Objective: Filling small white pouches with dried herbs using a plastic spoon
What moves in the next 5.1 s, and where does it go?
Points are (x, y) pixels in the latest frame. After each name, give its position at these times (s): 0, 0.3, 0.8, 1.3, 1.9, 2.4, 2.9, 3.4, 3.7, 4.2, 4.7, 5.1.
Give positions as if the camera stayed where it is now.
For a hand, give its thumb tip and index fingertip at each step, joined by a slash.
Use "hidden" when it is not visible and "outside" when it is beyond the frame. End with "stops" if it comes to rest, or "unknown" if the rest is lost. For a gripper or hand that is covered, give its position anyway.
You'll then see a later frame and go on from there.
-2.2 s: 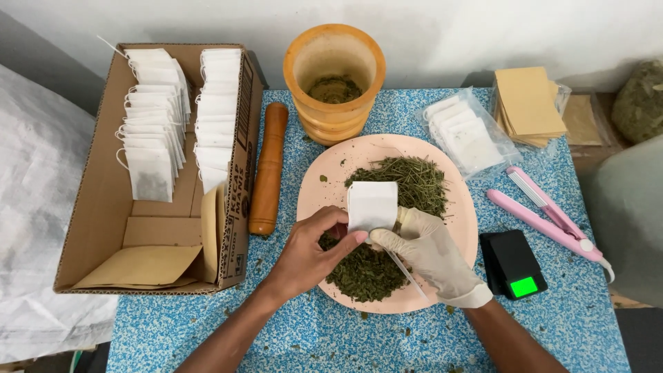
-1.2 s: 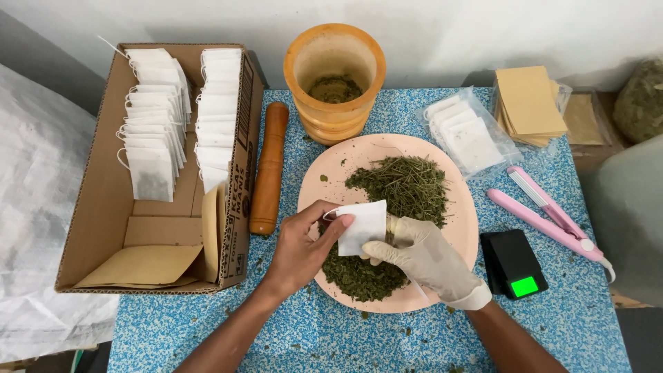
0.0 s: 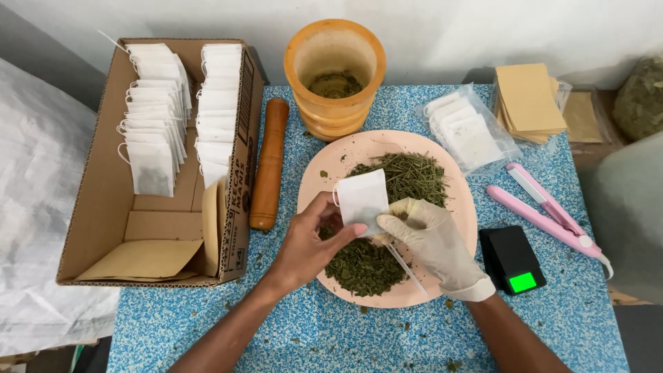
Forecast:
white herb-filled pouch: (363, 203) (362, 201) (366, 204) (371, 208) (377, 205) (371, 207) (427, 208) (526, 239) (521, 242) (520, 240) (538, 237) (464, 220)
left hand: (361, 230)/(354, 210) (353, 227)/(347, 206) (355, 230)/(351, 207) (357, 232)/(354, 207) (356, 232)/(355, 208) (358, 233)/(355, 206) (361, 239)/(363, 208) (366, 235)/(370, 212) (366, 234)/(370, 208) (366, 233)/(367, 208) (365, 232)/(368, 208) (378, 240)/(383, 203)
right hand: (377, 217)/(373, 218) (378, 219)/(373, 217) (374, 224)/(370, 222) (362, 227)/(364, 212) (358, 218)/(362, 212) (364, 225)/(364, 212) (437, 191)/(439, 174) (544, 241)/(554, 216) (555, 247)/(576, 253) (542, 236)/(564, 261) (563, 235)/(584, 240) (485, 229)/(485, 221)

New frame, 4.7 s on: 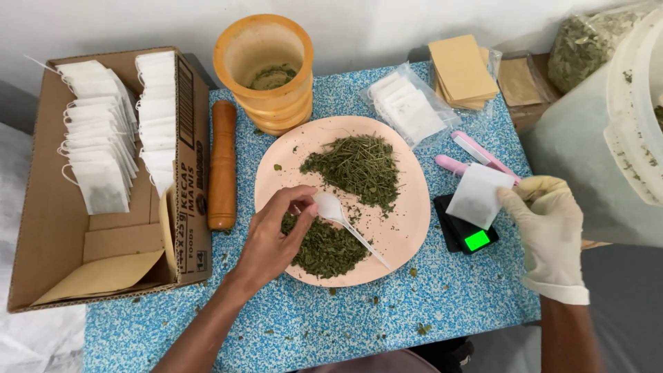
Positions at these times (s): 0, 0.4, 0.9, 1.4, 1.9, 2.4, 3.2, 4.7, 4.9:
white herb-filled pouch: (479, 195) (402, 186) (195, 162) (75, 187) (106, 191) (107, 186) (103, 194) stops
white drawstring pouch: hidden hidden hidden hidden hidden hidden hidden (447, 136) (464, 140)
left hand: (314, 214)/(315, 191) (320, 217)/(321, 181) (174, 170)/(180, 164) (49, 185)/(46, 160) (104, 213)/(78, 146) (107, 215)/(76, 153) (362, 170)/(355, 157) (420, 140)/(424, 135) (417, 147)/(438, 126)
right hand: (502, 189)/(519, 190) (424, 192)/(422, 184) (214, 153)/(203, 125) (84, 176)/(93, 173) (109, 182)/(116, 176) (118, 162)/(120, 158) (387, 162)/(386, 152) (461, 149)/(458, 140) (482, 153)/(480, 144)

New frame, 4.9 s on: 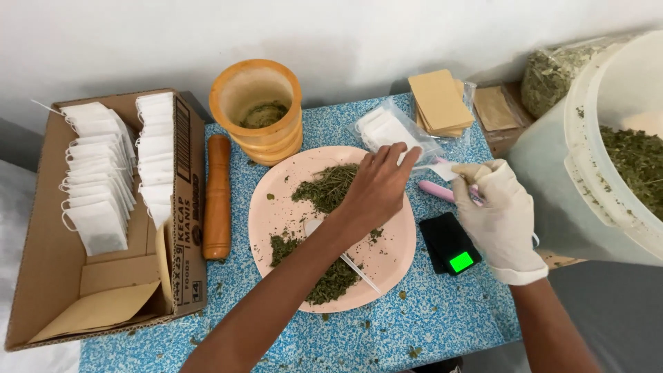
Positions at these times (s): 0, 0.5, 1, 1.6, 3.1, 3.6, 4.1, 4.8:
white drawstring pouch: (440, 169) (378, 197) (347, 205) (336, 212) (324, 194) (316, 209) (311, 219) (322, 213)
left hand: (399, 175)/(416, 156) (363, 211)/(355, 214) (328, 214)/(330, 222) (323, 221)/(318, 226) (314, 224)/(312, 196) (324, 233)/(323, 202) (324, 234)/(322, 216) (318, 229)/(322, 202)
right hand: (457, 181)/(455, 172) (381, 209)/(383, 178) (348, 208)/(349, 202) (340, 216)/(349, 193) (353, 211)/(357, 213) (333, 234)/(332, 218) (341, 226)/(332, 226) (334, 227)/(334, 217)

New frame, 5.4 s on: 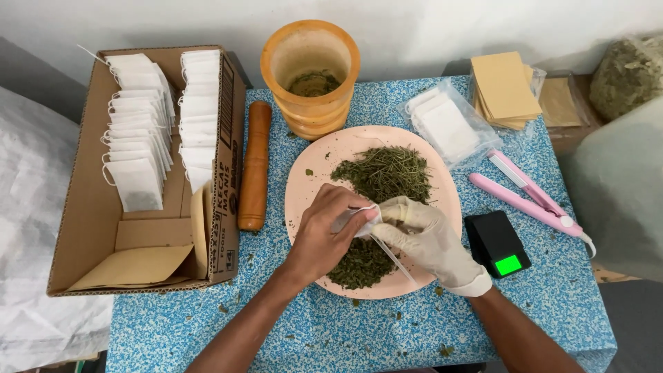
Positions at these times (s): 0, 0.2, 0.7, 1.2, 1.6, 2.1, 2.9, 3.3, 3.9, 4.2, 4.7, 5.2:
white drawstring pouch: (357, 220) (360, 219) (360, 222) (359, 214) (360, 214) (365, 213) (363, 242) (366, 219) (380, 218) (372, 209) (344, 193) (334, 192)
white plastic spoon: (383, 247) (383, 247) (383, 247) (383, 247) (383, 247) (383, 247) (383, 247) (383, 247) (383, 247) (383, 247) (383, 231) (401, 175)
left hand: (371, 214)/(373, 209) (373, 215)/(377, 212) (370, 213)/(374, 211) (374, 218)/(374, 200) (371, 217)/(364, 214) (374, 220)/(367, 210) (371, 213)/(376, 208) (343, 190)/(349, 177) (389, 243)/(388, 195) (380, 231)/(378, 190) (356, 208)/(346, 168) (349, 206)/(335, 168)
right hand: (368, 227)/(366, 219) (375, 224)/(377, 217) (377, 231)/(386, 212) (379, 216)/(383, 205) (382, 223)/(383, 207) (381, 225)/(382, 216) (378, 238)/(374, 233) (384, 219)/(383, 217) (376, 228)/(372, 219) (394, 217)/(383, 204) (396, 249)/(391, 235) (420, 210)/(415, 175)

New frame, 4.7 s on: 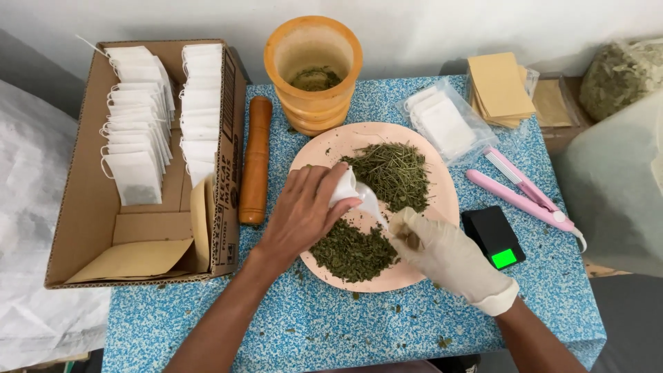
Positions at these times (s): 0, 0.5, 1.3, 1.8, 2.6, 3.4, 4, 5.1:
white drawstring pouch: (345, 190) (335, 189) (351, 201) (356, 207) (361, 210) (353, 199) (356, 203) (357, 204)
white plastic spoon: (385, 226) (403, 169) (414, 193) (428, 177) (402, 179) (415, 180) (404, 193) (399, 198)
left hand: (357, 205)/(348, 165) (350, 203)/(337, 164) (367, 221)/(357, 175) (373, 232)/(364, 180) (376, 234)/(368, 187) (365, 218)/(358, 177) (368, 221)/(362, 181) (365, 223)/(362, 183)
right hand: (396, 245)/(391, 232) (420, 206)/(416, 172) (423, 172)/(413, 191) (451, 154)/(434, 168) (411, 178)/(396, 178) (428, 164)/(414, 176) (416, 173)/(405, 185) (418, 201)/(405, 204)

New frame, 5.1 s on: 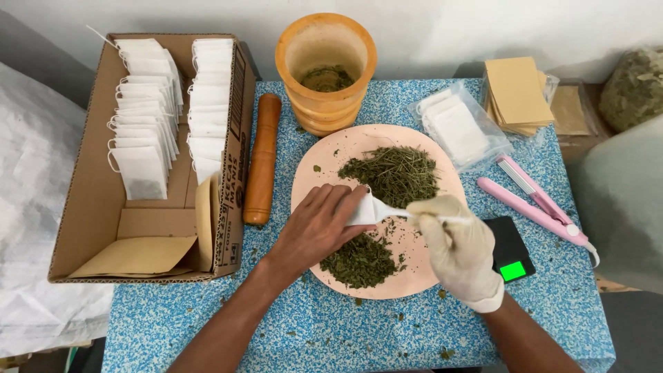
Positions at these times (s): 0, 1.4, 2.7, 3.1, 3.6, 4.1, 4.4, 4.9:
white plastic spoon: (409, 214) (411, 213) (412, 217) (429, 219) (406, 206) (406, 209) (409, 207) (430, 197)
right hand: (427, 212)/(413, 214) (424, 185)/(415, 201) (437, 218)/(417, 219) (464, 228)/(440, 224) (424, 183)/(404, 195) (417, 182)/(406, 203) (421, 180)/(410, 197) (458, 164)/(440, 179)

